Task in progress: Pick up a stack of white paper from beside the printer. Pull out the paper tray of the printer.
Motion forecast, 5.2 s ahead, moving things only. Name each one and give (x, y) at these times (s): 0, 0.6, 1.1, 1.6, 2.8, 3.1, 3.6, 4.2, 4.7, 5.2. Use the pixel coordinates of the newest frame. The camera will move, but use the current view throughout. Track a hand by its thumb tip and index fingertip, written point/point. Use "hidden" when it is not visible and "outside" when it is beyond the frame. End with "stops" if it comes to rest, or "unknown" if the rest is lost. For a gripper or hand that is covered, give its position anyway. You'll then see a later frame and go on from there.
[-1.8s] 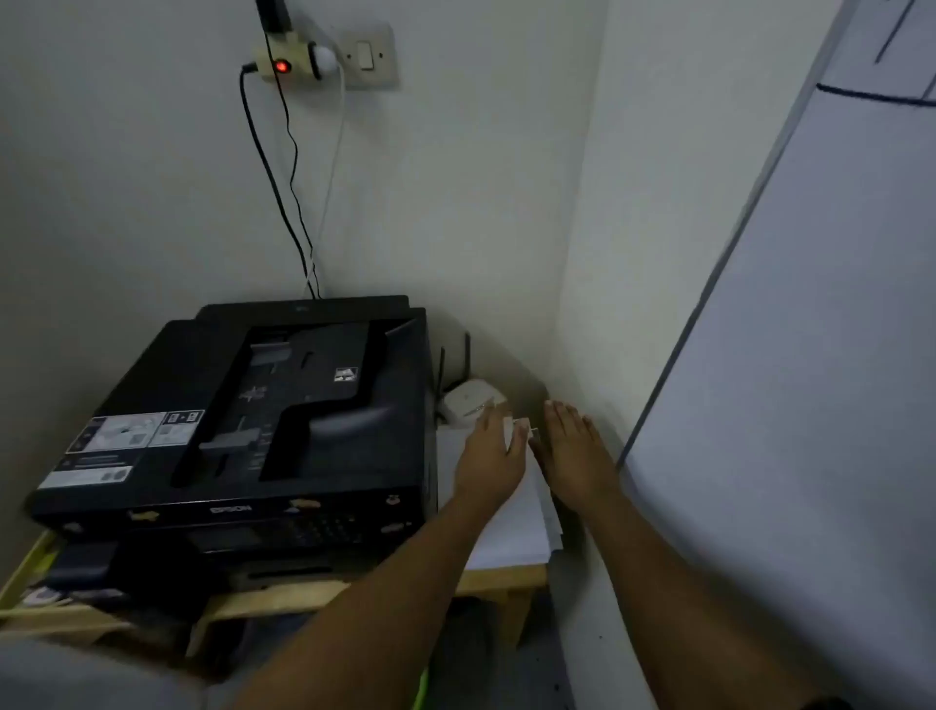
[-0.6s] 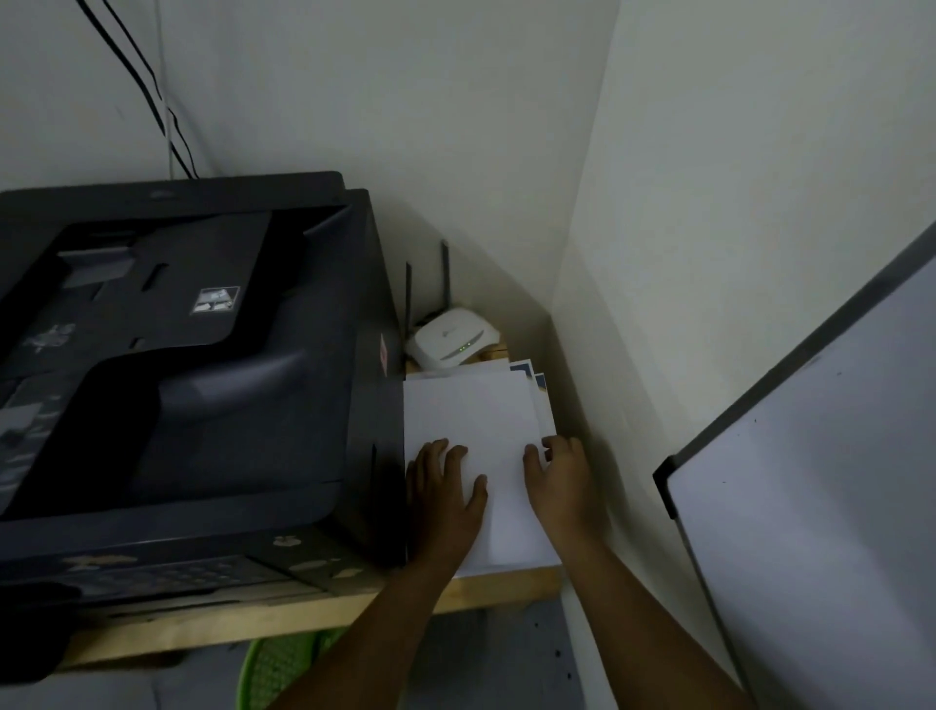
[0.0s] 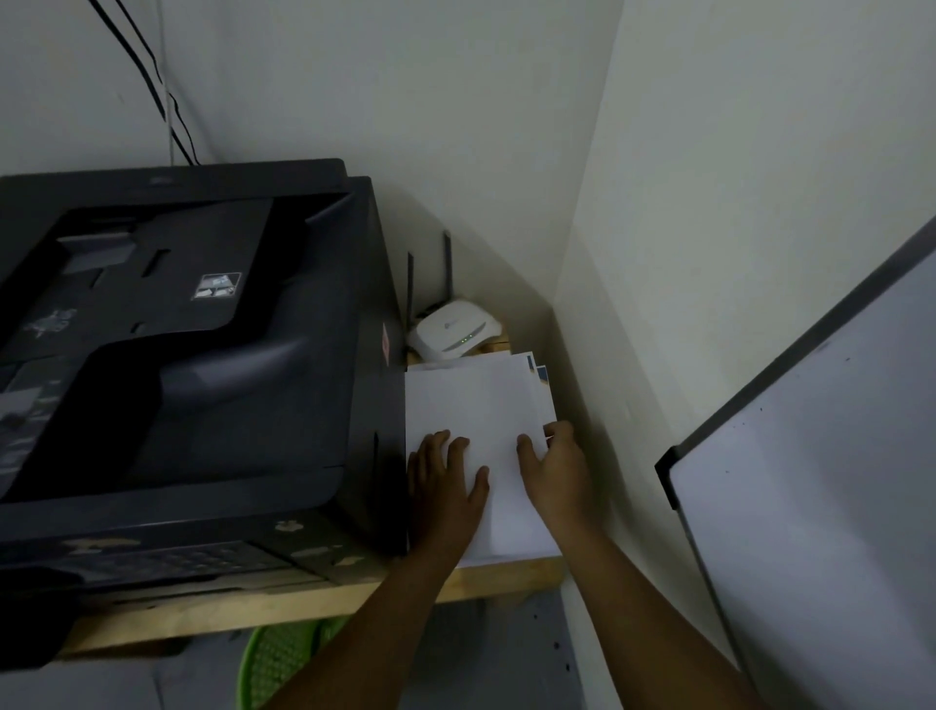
stack of white paper: (478, 454) (476, 455) (475, 446) (508, 400) outside outside outside outside outside outside
left hand: (484, 470)/(463, 443) (485, 471)/(464, 444) (484, 463)/(465, 439) (514, 401)/(475, 371) outside outside outside outside outside outside
right hand: (520, 434)/(539, 432) (523, 428)/(536, 427) (521, 423)/(523, 419) (572, 376)/(563, 380) outside outside outside outside outside outside

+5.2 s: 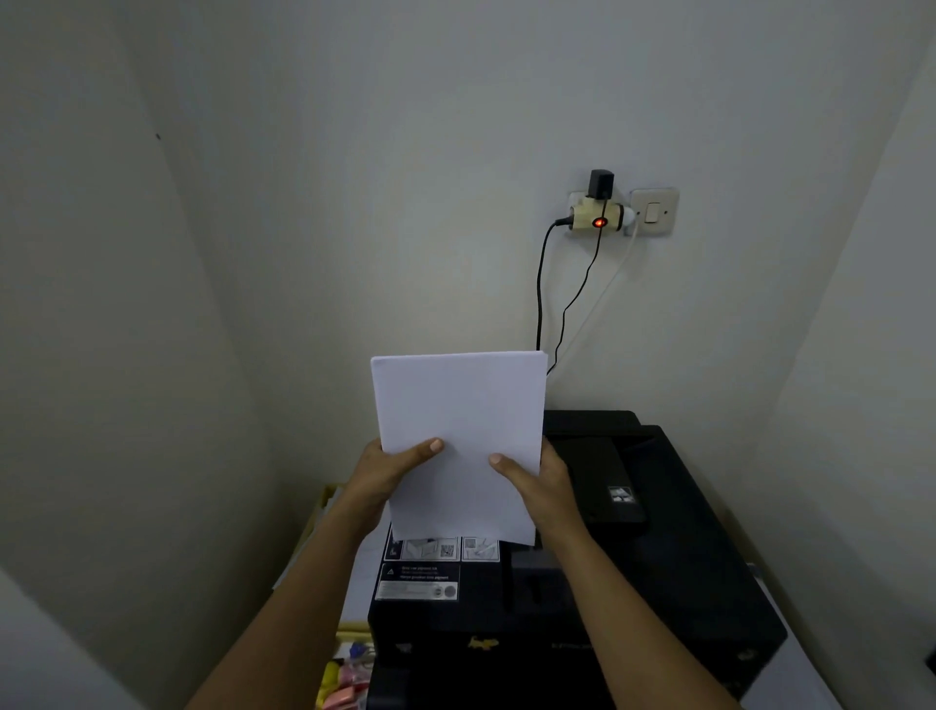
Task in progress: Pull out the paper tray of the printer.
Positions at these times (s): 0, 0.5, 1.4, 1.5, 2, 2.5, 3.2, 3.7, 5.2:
stack of white paper: (461, 449) (455, 447) (529, 475) (549, 498) (610, 658) outside outside outside outside
left hand: (443, 444)/(430, 430) (433, 449)/(424, 435) (503, 454)/(483, 442) (525, 477)/(503, 464) (586, 635)/(543, 595) outside/(527, 683) outside outside outside
right hand: (494, 457)/(508, 429) (487, 452)/(495, 429) (576, 461)/(577, 437) (599, 482)/(598, 456) (669, 632)/(661, 587) (641, 704)/(632, 657) outside outside outside

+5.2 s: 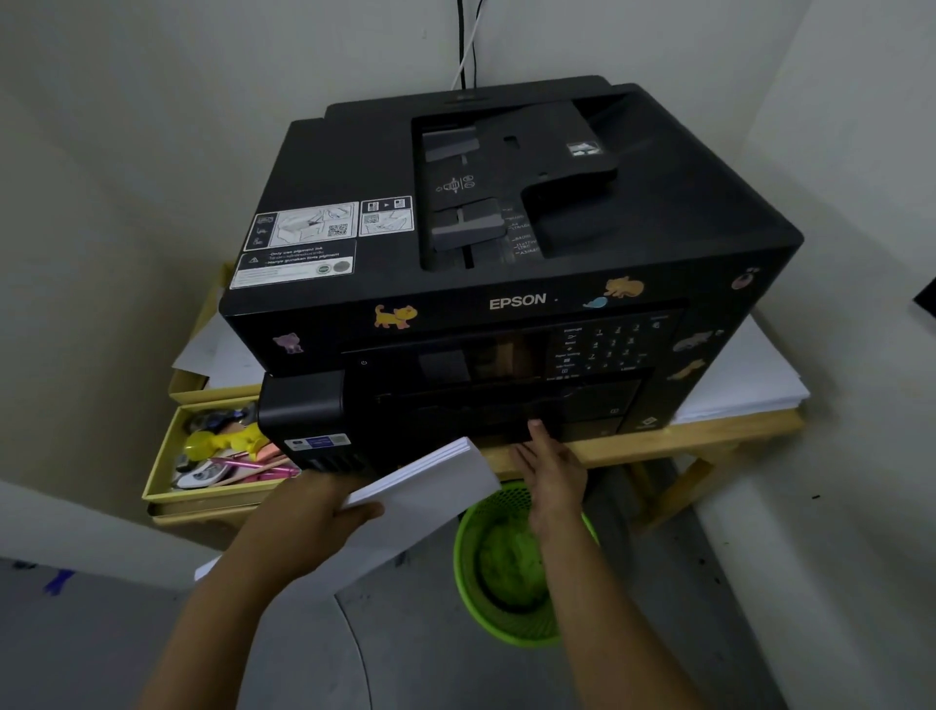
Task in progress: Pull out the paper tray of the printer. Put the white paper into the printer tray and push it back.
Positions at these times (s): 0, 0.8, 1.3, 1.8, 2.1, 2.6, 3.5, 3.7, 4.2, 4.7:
stack of white paper: (366, 527) (378, 501) (389, 496) (395, 498) (395, 505) (377, 508) (369, 531) (375, 534) (466, 554) (492, 570)
black printer paper tray: (507, 432) (518, 432) (515, 433) (520, 433) (535, 457) (540, 486) (559, 529) (562, 527) (681, 563) (681, 563)
left hand: (380, 498)/(378, 482) (387, 472)/(380, 445) (389, 473)/(376, 452) (392, 478)/(371, 461) (389, 481)/(376, 462) (366, 482)/(354, 464) (357, 509)/(342, 491) (359, 513)/(347, 492) (447, 566)/(424, 515) (461, 558)/(444, 530)
right hand: (533, 424)/(535, 436) (533, 424)/(533, 434) (530, 427)/(532, 437) (532, 425)/(533, 434) (539, 457)/(537, 472) (557, 515)/(549, 530) (566, 574)/(561, 582) (585, 572)/(577, 591) (578, 514)/(556, 478) (535, 542)/(542, 497)

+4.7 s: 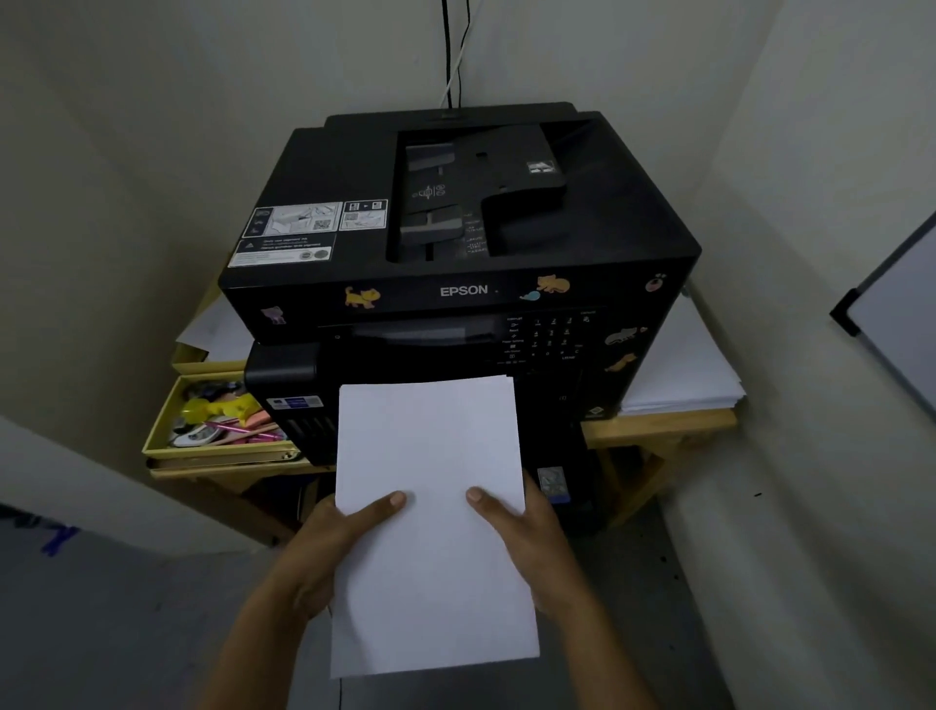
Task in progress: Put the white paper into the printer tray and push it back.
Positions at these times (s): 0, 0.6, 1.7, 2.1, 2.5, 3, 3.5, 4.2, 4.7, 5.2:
stack of white paper: (433, 515) (438, 548) (414, 549) (413, 554) (409, 545) (413, 542) (415, 546) (415, 541) (415, 537) (425, 538)
left hand: (405, 500)/(397, 483) (396, 515)/(388, 495) (372, 519)/(355, 499) (366, 522)/(351, 502) (357, 528)/(344, 503) (361, 528)/(353, 502) (366, 527)/(357, 501) (327, 513)/(364, 509) (323, 510)/(359, 505) (331, 509)/(366, 507)
right hand: (471, 493)/(483, 460) (484, 499)/(489, 478) (464, 506)/(490, 486) (455, 497)/(474, 479) (450, 505)/(460, 480) (462, 502)/(463, 498) (472, 492)/(464, 494) (466, 492)/(457, 483) (468, 487)/(462, 491) (478, 489)/(475, 500)

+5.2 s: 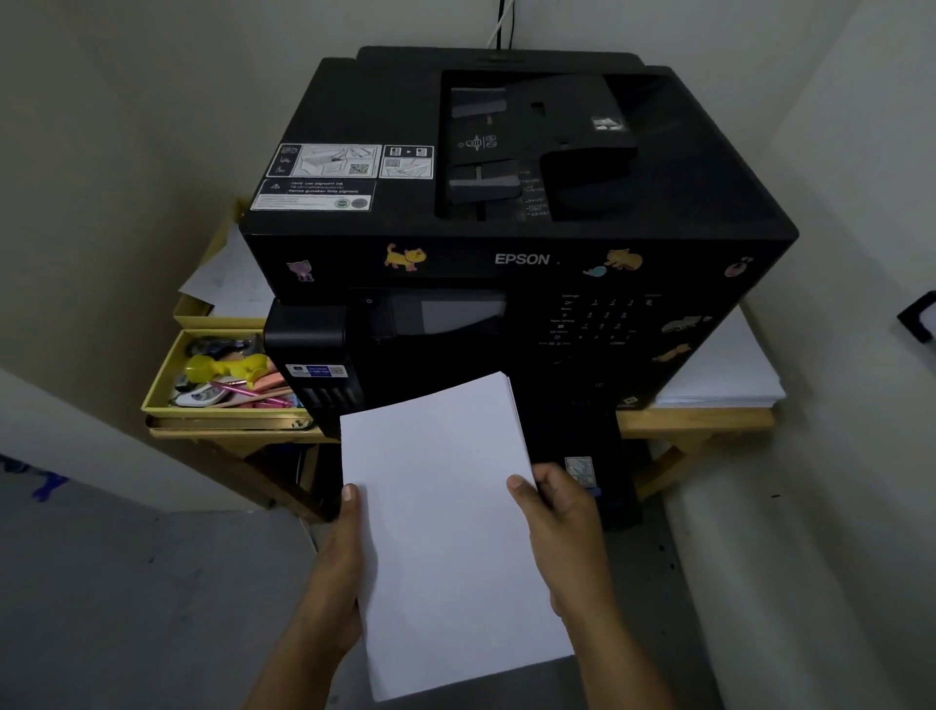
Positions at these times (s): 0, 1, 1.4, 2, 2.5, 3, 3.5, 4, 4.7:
stack of white paper: (452, 527) (490, 536) (512, 540) (517, 505) (512, 479) (516, 483) (515, 479) stops
thin stack of white paper: hidden (374, 552) (396, 572) (412, 564) (407, 563) (407, 569) (411, 575) (453, 592) (455, 587)
left hand: (351, 489)/(386, 487) (390, 509)/(406, 507) (375, 500)/(380, 504) (350, 498)/(358, 500) (348, 497)/(360, 497) (350, 500)/(360, 513) (379, 492)/(381, 507) (430, 489)/(429, 505) (439, 493)/(426, 496)
right hand: (514, 479)/(510, 490) (532, 508)/(548, 460) (561, 514)/(574, 472) (562, 498)/(565, 467) (549, 463)/(553, 445) (547, 459)/(551, 444) (549, 458)/(555, 444) (546, 457)/(551, 445) (560, 460)/(559, 446)

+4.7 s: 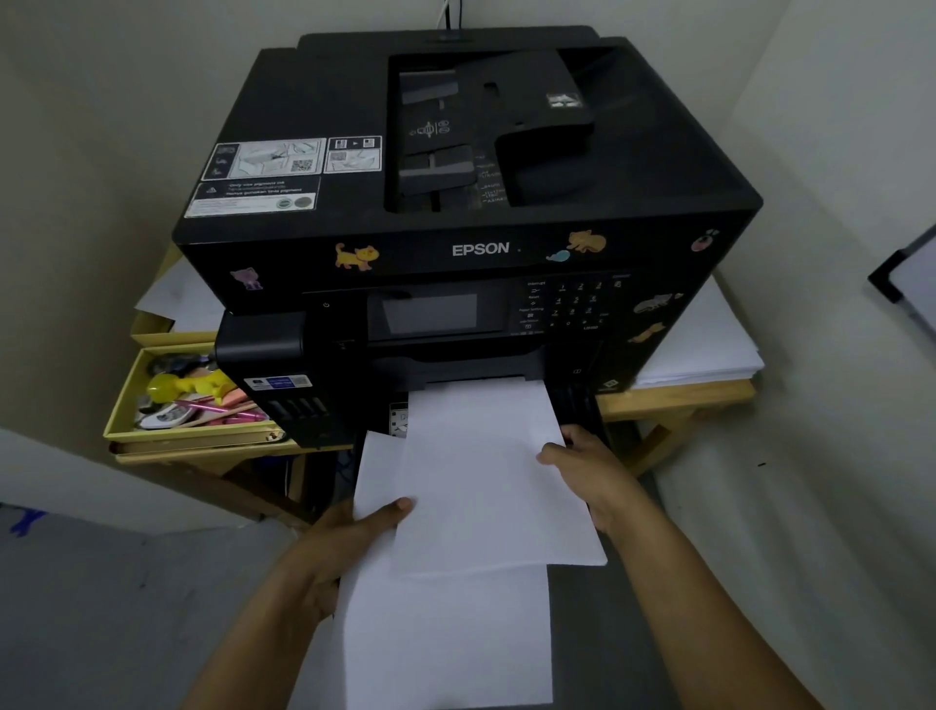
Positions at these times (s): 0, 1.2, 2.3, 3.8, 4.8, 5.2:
stack of white paper: (490, 474) (490, 458) (489, 441) (476, 415) (477, 417) (483, 407)
thin stack of white paper: (442, 593) (448, 560) (417, 567) (368, 584) (309, 590) (395, 566)
left hand: (417, 498)/(407, 501) (420, 477)/(408, 486) (381, 508)/(379, 514) (334, 528)/(334, 541) (271, 547)/(277, 545) (394, 492)/(394, 488)
right hand: (542, 451)/(541, 437) (546, 464)/(542, 461) (543, 456)/(543, 448) (530, 440)/(534, 438) (540, 442)/(547, 438) (553, 435)/(557, 421)

